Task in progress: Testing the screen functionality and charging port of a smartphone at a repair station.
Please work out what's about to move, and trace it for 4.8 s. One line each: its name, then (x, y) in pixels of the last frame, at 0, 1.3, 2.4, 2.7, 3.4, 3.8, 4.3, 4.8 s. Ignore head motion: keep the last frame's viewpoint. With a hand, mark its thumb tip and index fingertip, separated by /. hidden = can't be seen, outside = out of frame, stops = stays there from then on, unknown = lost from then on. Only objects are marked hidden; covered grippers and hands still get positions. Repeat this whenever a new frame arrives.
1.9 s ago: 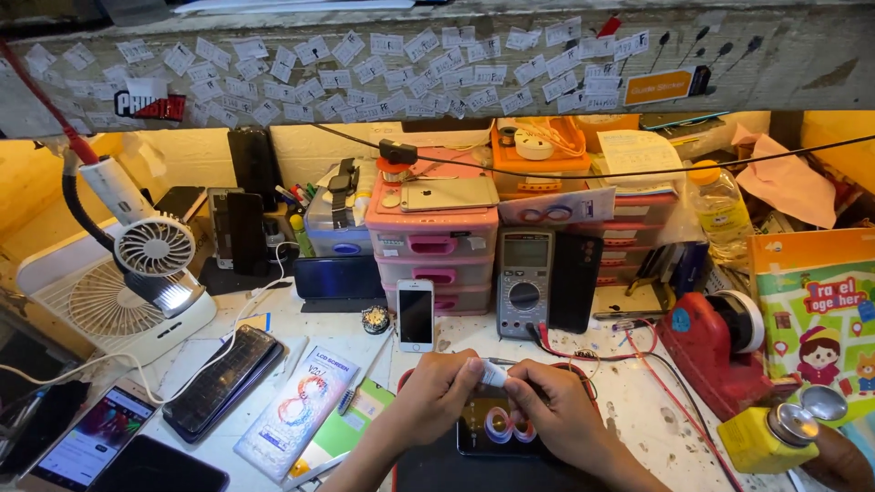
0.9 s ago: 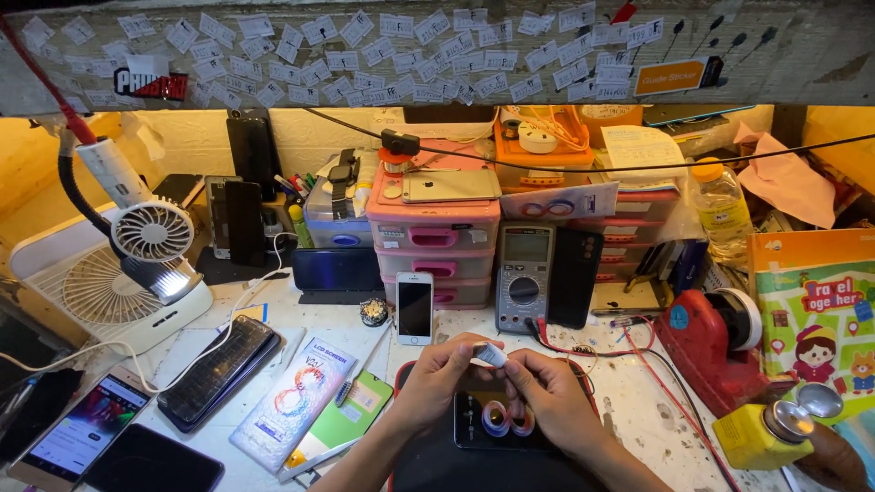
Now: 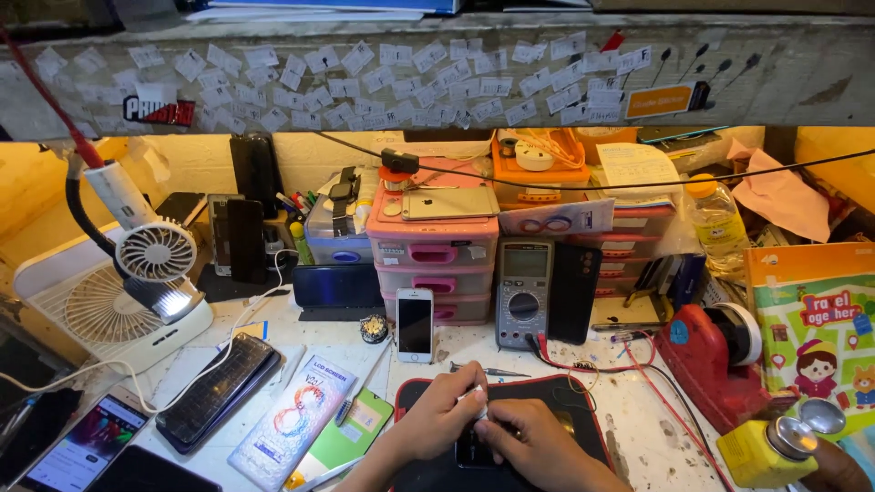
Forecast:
small white glue tube: (480, 400) (502, 394) (503, 394) (503, 393) (501, 390) (489, 400) (479, 395) (486, 386)
left hand: (484, 391)/(480, 402) (429, 158)/(437, 171) (285, 290)/(299, 270) (303, 291)/(307, 265) (478, 365)/(506, 368) (486, 392)/(495, 393) (481, 387)/(499, 382) (493, 392)/(504, 374)
right hand: (475, 423)/(485, 444) (502, 408)/(511, 413) (506, 407)/(519, 419) (506, 406)/(517, 416) (507, 402)/(514, 422) (489, 418)/(495, 436) (494, 403)/(497, 436) (507, 369)/(507, 406)

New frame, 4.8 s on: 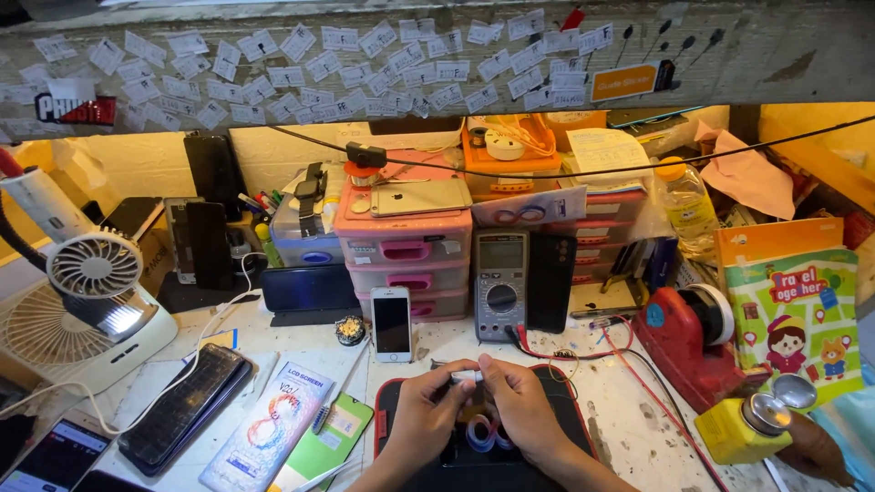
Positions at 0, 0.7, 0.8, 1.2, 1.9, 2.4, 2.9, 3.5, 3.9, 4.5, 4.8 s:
small white glue tube: (463, 376) (449, 364) (451, 368) (447, 363) (451, 370) (454, 370) (463, 373) (444, 363) (457, 370) (470, 385) (473, 388)
left hand: (471, 382)/(482, 363) (450, 369)/(464, 352) (457, 372)/(471, 360) (449, 364)/(460, 369) (450, 363)/(458, 375) (460, 372)/(473, 375) (472, 388)/(481, 369) (435, 358)/(452, 368) (464, 392)/(461, 349) (476, 406)/(473, 365) (480, 409)/(476, 368)
right hand: (485, 358)/(486, 395) (469, 374)/(469, 350) (478, 356)/(483, 391) (488, 359)/(483, 354) (476, 378)/(471, 362) (478, 371)/(478, 368) (487, 368)/(483, 367) (555, 340)/(557, 360) (552, 326)/(563, 334) (488, 376)/(482, 363) (489, 373)/(485, 366)

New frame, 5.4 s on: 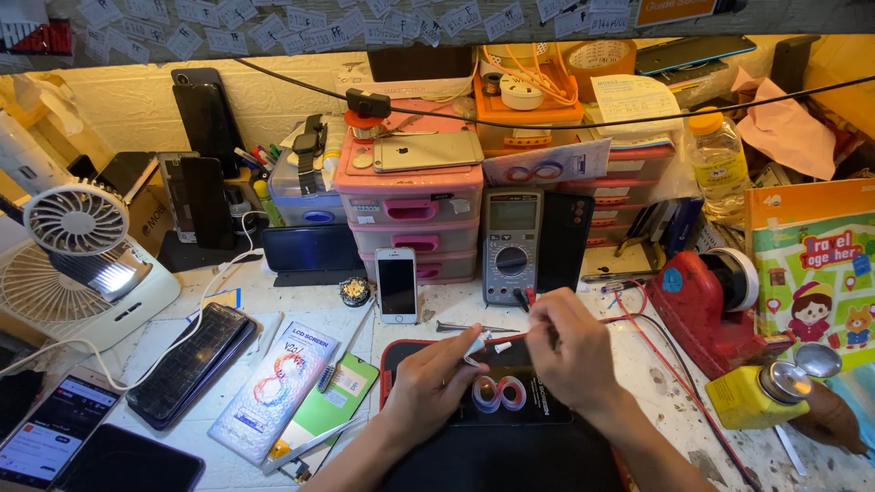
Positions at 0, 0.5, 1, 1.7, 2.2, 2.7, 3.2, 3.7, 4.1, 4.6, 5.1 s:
small white glue tube: (476, 346) (419, 312) (402, 302) (410, 305) (433, 330) (460, 351) (454, 349) (457, 355) (467, 364) (475, 374) (484, 379)
black smartphone with figure-8 screen film: (503, 395) (503, 395) (478, 393) (476, 386) (496, 367) (507, 366) (506, 374) (509, 373) (515, 371) (520, 373) (528, 375)
left hand: (483, 369)/(476, 326) (426, 323)/(427, 292) (413, 317)/(409, 292) (421, 320)/(420, 295) (442, 345)/(447, 313) (463, 368)/(468, 331) (451, 365)/(467, 334) (452, 371)/(473, 341) (460, 379)/(482, 349) (468, 389)/(490, 361) (475, 393)/(501, 367)
right hand: (535, 323)/(531, 330) (576, 302)/(595, 310) (473, 430)/(459, 351) (477, 379)/(469, 361) (494, 359)/(491, 342) (493, 366)/(482, 337) (503, 358)/(490, 352) (506, 363)/(489, 353) (523, 358)/(500, 362) (538, 364)/(506, 373) (536, 360)/(501, 365)

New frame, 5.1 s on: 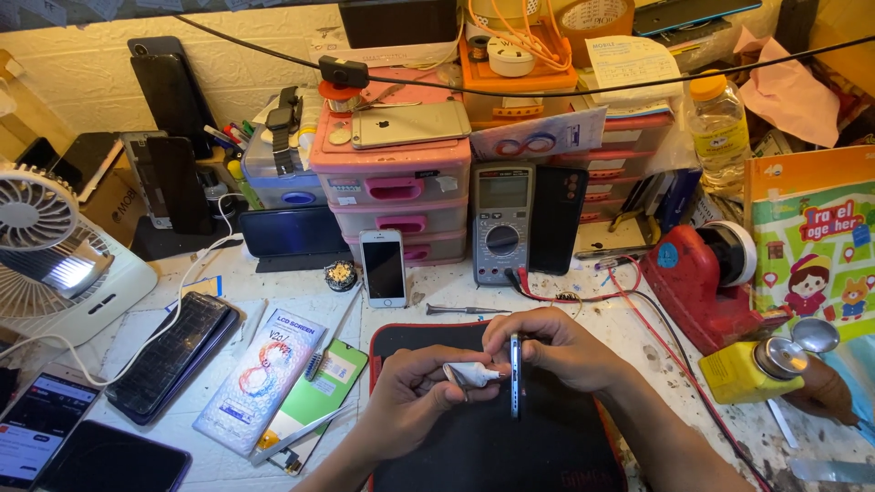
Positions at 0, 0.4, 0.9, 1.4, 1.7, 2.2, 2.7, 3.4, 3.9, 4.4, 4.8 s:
small white glue tube: (470, 373) (433, 323) (431, 315) (431, 317) (432, 317) (445, 345) (448, 348) (455, 348) stops
black smartphone with figure-8 screen film: (515, 374) (492, 364) (483, 356) (482, 360) (483, 360) (489, 363) (493, 362) (490, 375) (484, 369) stops
left hand: (461, 389)/(489, 359) (431, 337)/(446, 306) (431, 330)/(443, 299) (430, 332)/(443, 300) (431, 332)/(442, 300) (447, 353)/(458, 325) (448, 358)/(458, 331) (455, 357)/(469, 342) stops
right hand: (525, 351)/(489, 355) (486, 350)/(476, 322) (479, 351)/(474, 326) (475, 357)/(470, 333) (476, 358)/(470, 334) (477, 356)/(468, 330) (475, 356)/(471, 333) (495, 387)/(486, 373) (496, 377)/(498, 366) (488, 373)/(483, 355) (489, 372)/(486, 358)

